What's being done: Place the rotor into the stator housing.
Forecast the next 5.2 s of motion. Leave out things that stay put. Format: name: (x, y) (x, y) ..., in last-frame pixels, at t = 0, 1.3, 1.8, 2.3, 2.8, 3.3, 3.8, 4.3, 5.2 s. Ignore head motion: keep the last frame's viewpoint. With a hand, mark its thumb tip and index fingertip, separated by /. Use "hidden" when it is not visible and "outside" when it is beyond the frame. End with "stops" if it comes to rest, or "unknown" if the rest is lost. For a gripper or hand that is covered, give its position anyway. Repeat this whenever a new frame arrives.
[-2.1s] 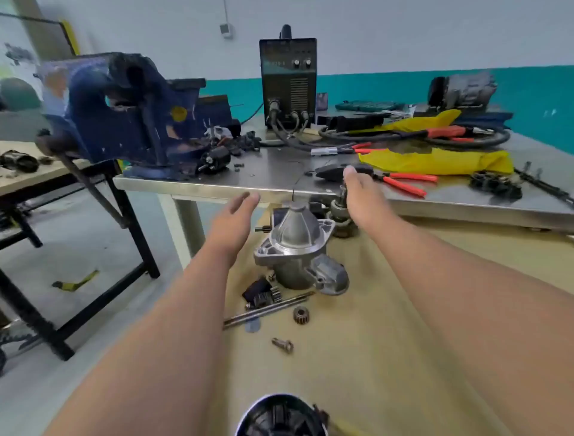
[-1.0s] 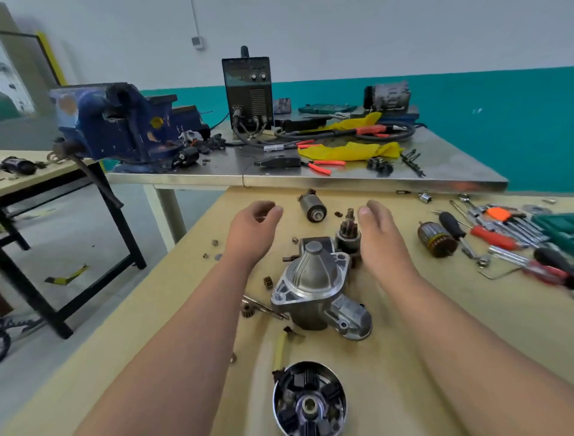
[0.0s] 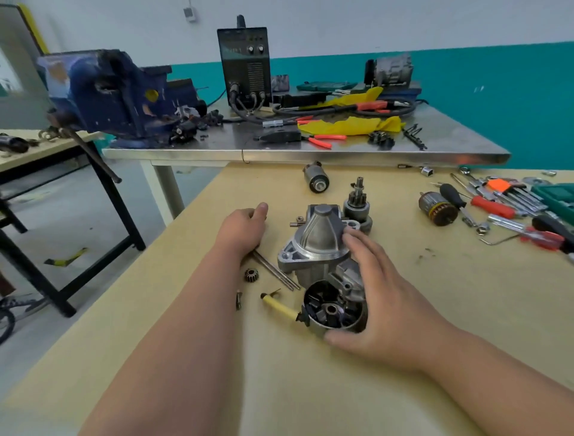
silver starter drive housing: (321, 247) (366, 250) (371, 247) (377, 244) (372, 245) (371, 257) (433, 253) (469, 195) (357, 258)
round rear cover with yellow lead: (333, 309) (384, 310) (393, 306) (404, 301) (400, 300) (410, 323) (467, 310) stops
pinion drive with tan ring gear: (357, 207) (357, 207) (357, 207) (357, 207) (357, 207) (357, 207) (357, 207) (357, 207) (384, 207)
cylindrical starter solenoid: (316, 177) (316, 177) (336, 168) (337, 204) stops
black stator housing with copper rotor: (316, 213) (316, 213) (316, 213) (316, 213) (316, 213) (357, 219) (475, 276) stops
pair of long steel through bolts: (275, 271) (332, 300) (332, 300) (332, 300) (332, 300) (363, 331) (441, 382) (414, 320) (414, 320)
small steel planet gear: (251, 275) (251, 275) (251, 275) (251, 275) (251, 275) (327, 309) (340, 312) (355, 316) hidden
short steel flange bolt: (239, 300) (319, 342) stops
left hand: (261, 202)/(263, 221) (304, 186)/(279, 170) (336, 182)/(328, 178) (267, 201)/(256, 197) (298, 201)/(296, 209) (343, 223)/(335, 222) (422, 339)/(391, 252) (390, 236)/(378, 216) (385, 292)/(360, 214)
right hand: (321, 344)/(338, 232) (402, 346)/(403, 236) unknown

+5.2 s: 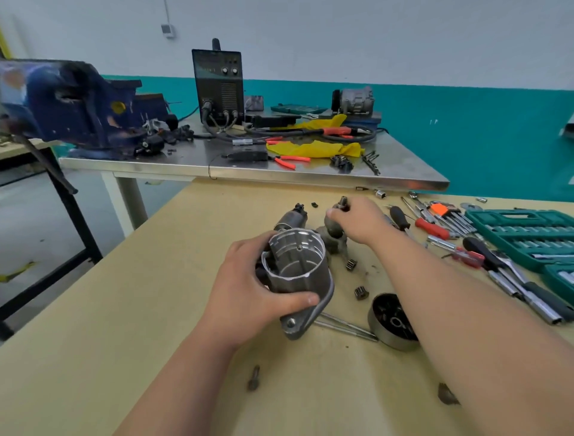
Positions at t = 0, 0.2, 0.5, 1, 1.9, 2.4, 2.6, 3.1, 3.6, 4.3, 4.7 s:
silver starter drive housing: (299, 274) (308, 280) (361, 340) (362, 335) (372, 348) (351, 323) (363, 324) (374, 354) (373, 358) (364, 346) (361, 355)
pinion drive with tan ring gear: (335, 227) (359, 210) (402, 234) (421, 264) (403, 288) (395, 241) (421, 222) (366, 291) (368, 301) (351, 287) (332, 286)
pale plastic shift fork: (343, 246) (343, 246) (343, 246) (343, 246) (343, 246) (343, 246) (343, 246) (343, 246) (343, 246) (343, 246) (386, 274)
left hand: (319, 306)/(300, 234) (329, 318)/(305, 233) (390, 397)/(378, 289) (366, 374)/(374, 270) (406, 327)/(369, 261) (394, 345)/(327, 239) (403, 348)/(332, 235) (392, 321)/(359, 266) (396, 349)/(361, 271) (370, 308)/(363, 267) (353, 294)/(350, 262)
right hand: (328, 210)/(338, 220) (373, 184)/(371, 193) (423, 211)/(416, 218) (449, 216)/(413, 229) (432, 253)/(404, 240) (381, 203)/(376, 166) (414, 166)/(401, 137) (348, 275)/(347, 252) (378, 328)/(356, 271) (425, 220)/(391, 214) (385, 279)/(371, 268)

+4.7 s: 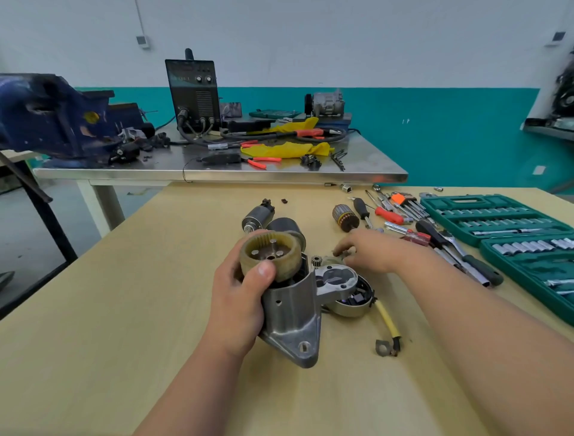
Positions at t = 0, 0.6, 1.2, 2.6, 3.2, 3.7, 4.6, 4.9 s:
pinion drive with tan ring gear: (271, 256) (272, 254) (273, 253) (263, 254) (266, 254) (274, 258) (281, 262) (282, 262)
pale plastic shift fork: (343, 256) (349, 233) (327, 259) (320, 261) (311, 272) (324, 272) (330, 272) (329, 273)
left hand: (276, 254)/(286, 235) (278, 253)/(286, 234) (276, 254)/(284, 233) (257, 254)/(272, 229) (265, 257)/(271, 231) (274, 262)/(276, 235) (294, 263)/(282, 230) (287, 264)/(284, 235)
right hand: (341, 261)/(331, 252) (365, 237)/(350, 248) (338, 237)/(329, 256) (332, 231)/(322, 250) (333, 235)/(314, 242) (330, 267)/(312, 253) (338, 261)/(339, 282) (334, 274)/(331, 285)

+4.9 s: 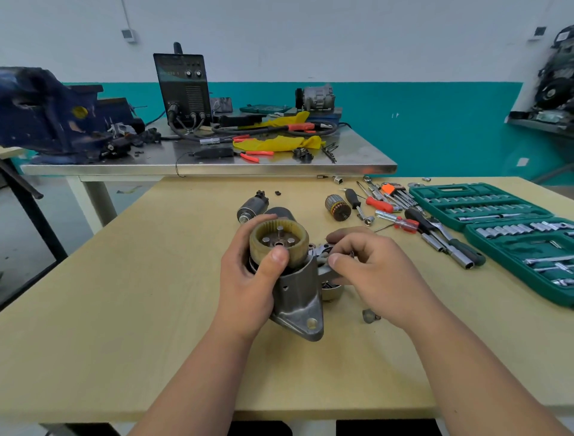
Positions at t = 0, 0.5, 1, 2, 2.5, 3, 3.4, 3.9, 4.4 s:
silver starter drive housing: (296, 289) (304, 292) (303, 293) (300, 294) (299, 300) (301, 290) (308, 258) (301, 268) (238, 244)
round rear cover with yellow lead: (330, 290) (330, 290) (330, 290) (330, 290) (330, 290) (330, 290) (330, 290) (330, 290) (318, 276)
pinion drive with tan ring gear: (279, 244) (296, 255) (296, 252) (291, 267) (292, 282) (293, 268) (301, 236) (287, 240) (220, 224)
pale plastic shift fork: (323, 253) hidden hidden (341, 274) (336, 287) (337, 278) (344, 244) (301, 230) (266, 219)
left hand: (283, 245)/(280, 219) (323, 299)/(311, 247) (316, 292)/(312, 247) (312, 305)/(303, 248) (323, 318)/(292, 248) (325, 304)/(296, 241) (334, 269)/(298, 208) (318, 266)/(288, 217) (243, 233)/(221, 207)
right hand: (328, 255)/(325, 265) (331, 255)/(324, 235) (287, 265)/(265, 224) (321, 240)/(312, 241) (340, 288)/(327, 293) (342, 281)/(332, 287) (343, 246)/(338, 252) (332, 239)/(330, 262) (298, 280)/(298, 241)

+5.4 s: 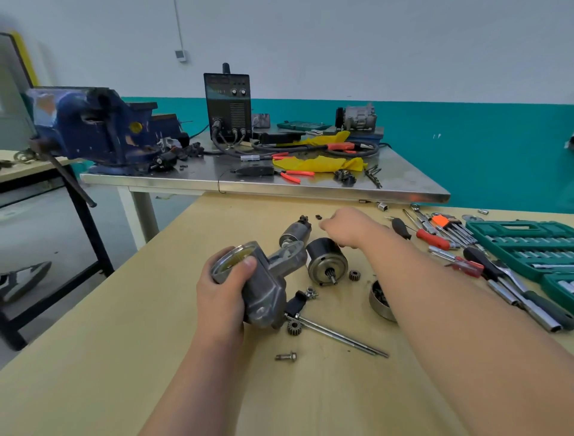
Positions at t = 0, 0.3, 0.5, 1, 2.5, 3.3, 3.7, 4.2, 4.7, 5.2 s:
silver starter drive housing: (260, 283) (261, 285) (266, 285) (342, 311) (417, 335) (412, 337) (356, 329) (361, 329) stops
pinion drive with tan ring gear: (233, 262) (239, 263) (244, 263) (326, 279) (403, 313) (399, 314) (344, 304) (350, 305) stops
black stator housing with copper rotor: (326, 262) (326, 262) (326, 262) (326, 262) (326, 262) (326, 262) (318, 251) (390, 233) (427, 244) (435, 251)
pale plastic shift fork: hidden hidden hidden (387, 293) (463, 337) (461, 336) (404, 319) (410, 322) stops
left hand: (253, 262)/(242, 249) (258, 266)/(246, 250) (263, 267)/(253, 248) (351, 302)/(333, 257) (449, 357)/(408, 285) (436, 352)/(405, 282) (380, 327)/(342, 269) (383, 340)/(347, 274) (382, 339)/(349, 277) (376, 332)/(347, 274)
right hand: (326, 223)/(332, 236) (311, 217)/(315, 223) (369, 216)/(374, 222) (411, 232)/(407, 230) (392, 267)/(387, 258) (362, 242)/(363, 242) (304, 261)/(323, 262) (362, 265)/(394, 202) (431, 225)/(400, 235) (430, 224)/(392, 248)

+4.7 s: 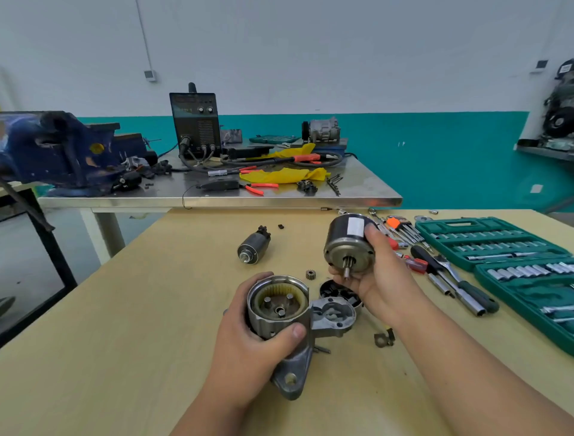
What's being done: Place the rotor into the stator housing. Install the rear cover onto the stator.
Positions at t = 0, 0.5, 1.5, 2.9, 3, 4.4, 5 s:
silver starter drive housing: (290, 325) (292, 326) (293, 344) (303, 343) (303, 342) (290, 272) (281, 269)
pinion drive with tan ring gear: (279, 302) (281, 302) (287, 314) (306, 313) (307, 313) (294, 266) (299, 263)
black stator housing with copper rotor: (350, 244) (352, 249) (324, 249) (333, 260) (333, 260) (330, 298) (308, 319)
pale plastic shift fork: (333, 313) (335, 314) (337, 332) (348, 331) (349, 331) hidden hidden
left hand: (304, 332)/(283, 279) (297, 327)/(281, 277) (288, 259)/(298, 284) (305, 285)/(307, 283) (302, 285)/(307, 282) (298, 286)/(290, 244) (338, 363)/(313, 288)
right hand: (358, 226)/(338, 237) (357, 226)/(327, 249) (331, 222)/(303, 237) (343, 232)/(313, 248) (345, 231)/(312, 248) (313, 313)/(317, 248) (302, 315)/(294, 260)

